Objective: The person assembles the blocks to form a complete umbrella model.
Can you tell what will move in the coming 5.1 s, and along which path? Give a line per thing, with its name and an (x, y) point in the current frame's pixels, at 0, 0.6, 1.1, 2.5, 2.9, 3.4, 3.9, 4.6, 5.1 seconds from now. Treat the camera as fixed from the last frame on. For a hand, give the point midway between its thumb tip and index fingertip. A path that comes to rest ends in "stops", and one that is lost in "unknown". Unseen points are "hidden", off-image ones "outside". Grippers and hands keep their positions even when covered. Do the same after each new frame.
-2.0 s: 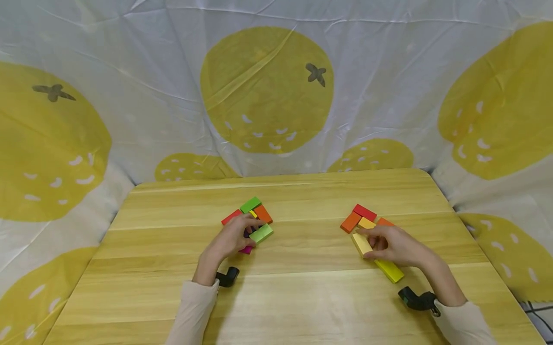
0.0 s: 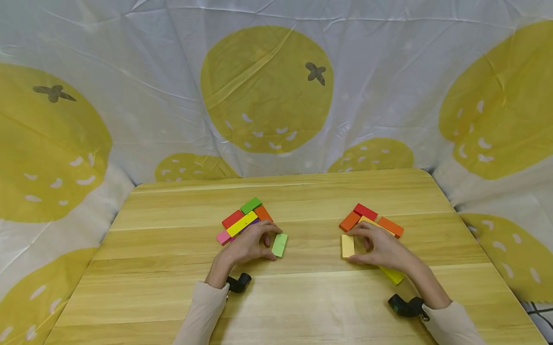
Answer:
light green block: (280, 244) (282, 244) (284, 245) (295, 219) (297, 206) (300, 209) stops
pale yellow block: (347, 246) (341, 247) (341, 246) (317, 218) (311, 222) (308, 234) (306, 234) stops
left hand: (274, 248) (277, 246) (280, 246) (291, 219) (293, 207) (297, 210) stops
right hand: (341, 249) (335, 249) (334, 248) (311, 220) (305, 222) (302, 233) stops

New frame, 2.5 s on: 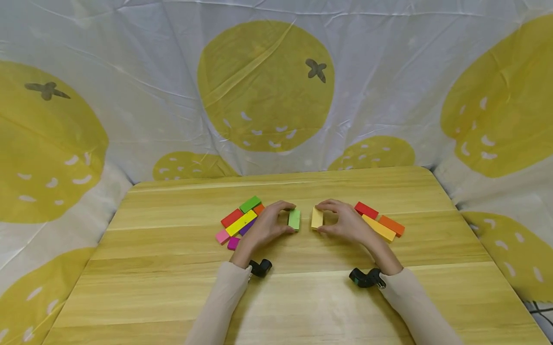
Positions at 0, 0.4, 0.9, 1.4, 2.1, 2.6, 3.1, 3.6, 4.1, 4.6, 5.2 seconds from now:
light green block: (295, 218) (296, 205) (300, 208) (301, 209) stops
pale yellow block: (317, 218) (311, 221) (308, 234) (306, 233) stops
short bright yellow block: (393, 270) (393, 270) (393, 270) (393, 270) (393, 270) (393, 270) (393, 270) (393, 270) (393, 270) (390, 269) (385, 259)
left hand: (290, 219) (293, 206) (297, 209) (296, 208) (297, 209) (297, 209) (297, 209) (299, 219) (298, 227) stops
right hand: (311, 219) (305, 221) (302, 232) (301, 234) (299, 234) (299, 234) (299, 233) (307, 232) (356, 245) (379, 270) (375, 263)

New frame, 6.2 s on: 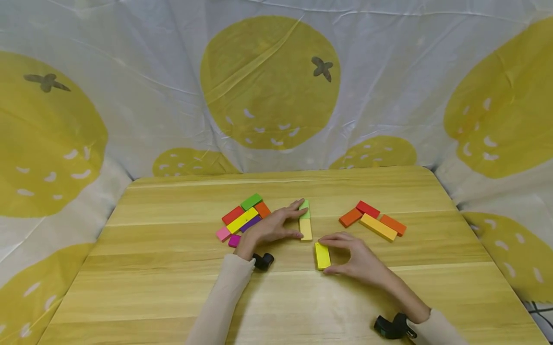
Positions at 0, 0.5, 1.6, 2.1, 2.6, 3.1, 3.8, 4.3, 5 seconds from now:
light green block: (305, 210) (305, 210) (305, 210) (305, 208) (305, 208) (305, 211) (306, 216) (306, 217) (309, 223)
pale yellow block: (306, 229) (306, 229) (306, 229) (307, 230) (307, 230) (307, 235) (308, 240) (308, 240) (311, 246)
short bright yellow block: (322, 255) (308, 254) (308, 252) (308, 252) (309, 252) (309, 257) (310, 264) (310, 265) (313, 272)
long light orange block: (378, 227) (378, 227) (378, 227) (376, 226) (377, 226) (376, 226) (374, 226) (372, 225) (324, 207)
right hand: (315, 258) (300, 258) (311, 241) (364, 227) (375, 229) (372, 226) (370, 228) (364, 226) (317, 207)

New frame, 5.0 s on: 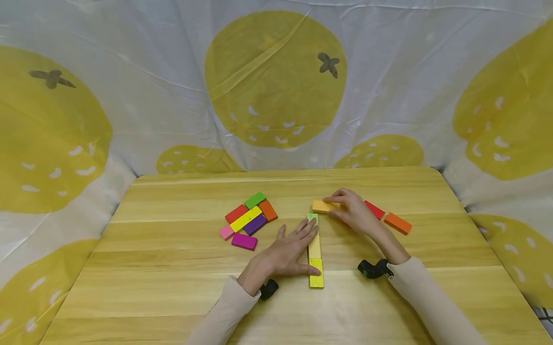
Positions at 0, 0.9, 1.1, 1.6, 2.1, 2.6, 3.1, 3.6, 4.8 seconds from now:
long bright yellow block: (245, 218) (245, 218) (245, 218) (245, 218) (248, 216) (248, 217) (248, 217) (248, 217) (288, 207)
right hand: (321, 207) (319, 209) (318, 208) (312, 223) (315, 227) stops

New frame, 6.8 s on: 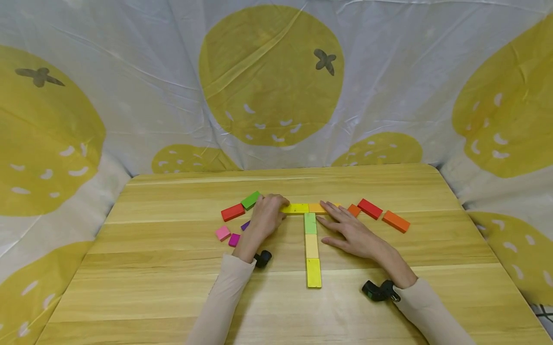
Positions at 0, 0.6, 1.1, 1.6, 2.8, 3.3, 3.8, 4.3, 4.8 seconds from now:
left hand: (284, 210) (310, 228) unknown
right hand: (314, 230) (314, 230) (314, 230) (314, 229) (343, 215) (351, 216) (358, 210) (356, 215) (353, 215)

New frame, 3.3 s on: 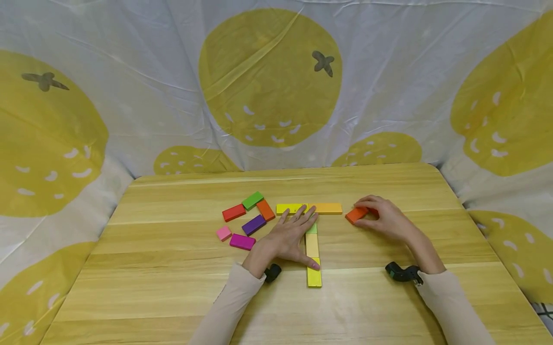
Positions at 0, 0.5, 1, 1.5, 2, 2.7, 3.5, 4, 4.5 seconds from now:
dark orange block: (356, 214) (361, 208) (358, 213) (357, 213) (356, 212) (353, 209) (345, 197) (343, 196) (340, 196)
right hand: (350, 215) (358, 209) (356, 215) (353, 215) (351, 212) (348, 207) (340, 196) stops

